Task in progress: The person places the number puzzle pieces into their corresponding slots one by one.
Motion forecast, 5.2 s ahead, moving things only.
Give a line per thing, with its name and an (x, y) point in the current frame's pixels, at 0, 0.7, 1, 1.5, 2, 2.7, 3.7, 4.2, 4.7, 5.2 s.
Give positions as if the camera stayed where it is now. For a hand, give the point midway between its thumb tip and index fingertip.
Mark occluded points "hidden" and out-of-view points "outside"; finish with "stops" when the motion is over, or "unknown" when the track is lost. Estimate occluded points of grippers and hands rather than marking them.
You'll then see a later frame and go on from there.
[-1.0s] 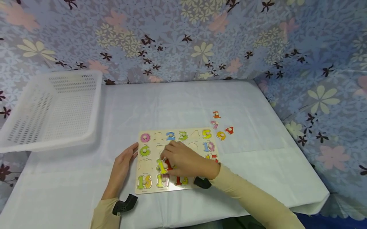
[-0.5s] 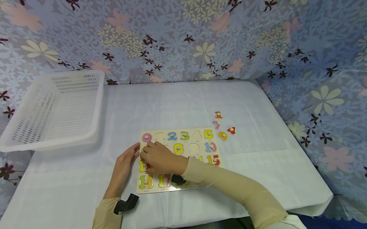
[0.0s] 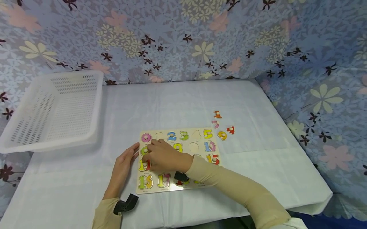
red number 4 puzzle piece: (231, 130) (231, 130) (231, 130) (231, 129) (203, 129) (197, 134) stops
orange number 1 puzzle piece: (217, 114) (217, 114) (217, 114) (217, 114) (217, 114) (217, 114) (217, 114) (209, 112) (162, 134) (158, 137)
right hand: (152, 164) (184, 144) (222, 130) (234, 130) (207, 131) (200, 135) (221, 115) (210, 114) (165, 136) (162, 138)

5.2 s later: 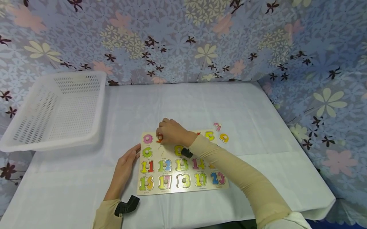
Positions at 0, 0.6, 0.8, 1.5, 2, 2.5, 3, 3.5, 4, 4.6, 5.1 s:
pink number 7 puzzle piece: (218, 127) (217, 125) (217, 124) (218, 123) (181, 138) (164, 148) stops
yellow-orange number 9 puzzle piece: (224, 137) (224, 137) (224, 137) (224, 137) (224, 137) (224, 137) (224, 137) (224, 137) (224, 136) (212, 137) (196, 148)
right hand: (164, 139) (204, 129) (219, 126) (221, 126) (185, 140) (169, 150) (170, 150) (206, 133) (227, 138) (215, 140) (198, 151)

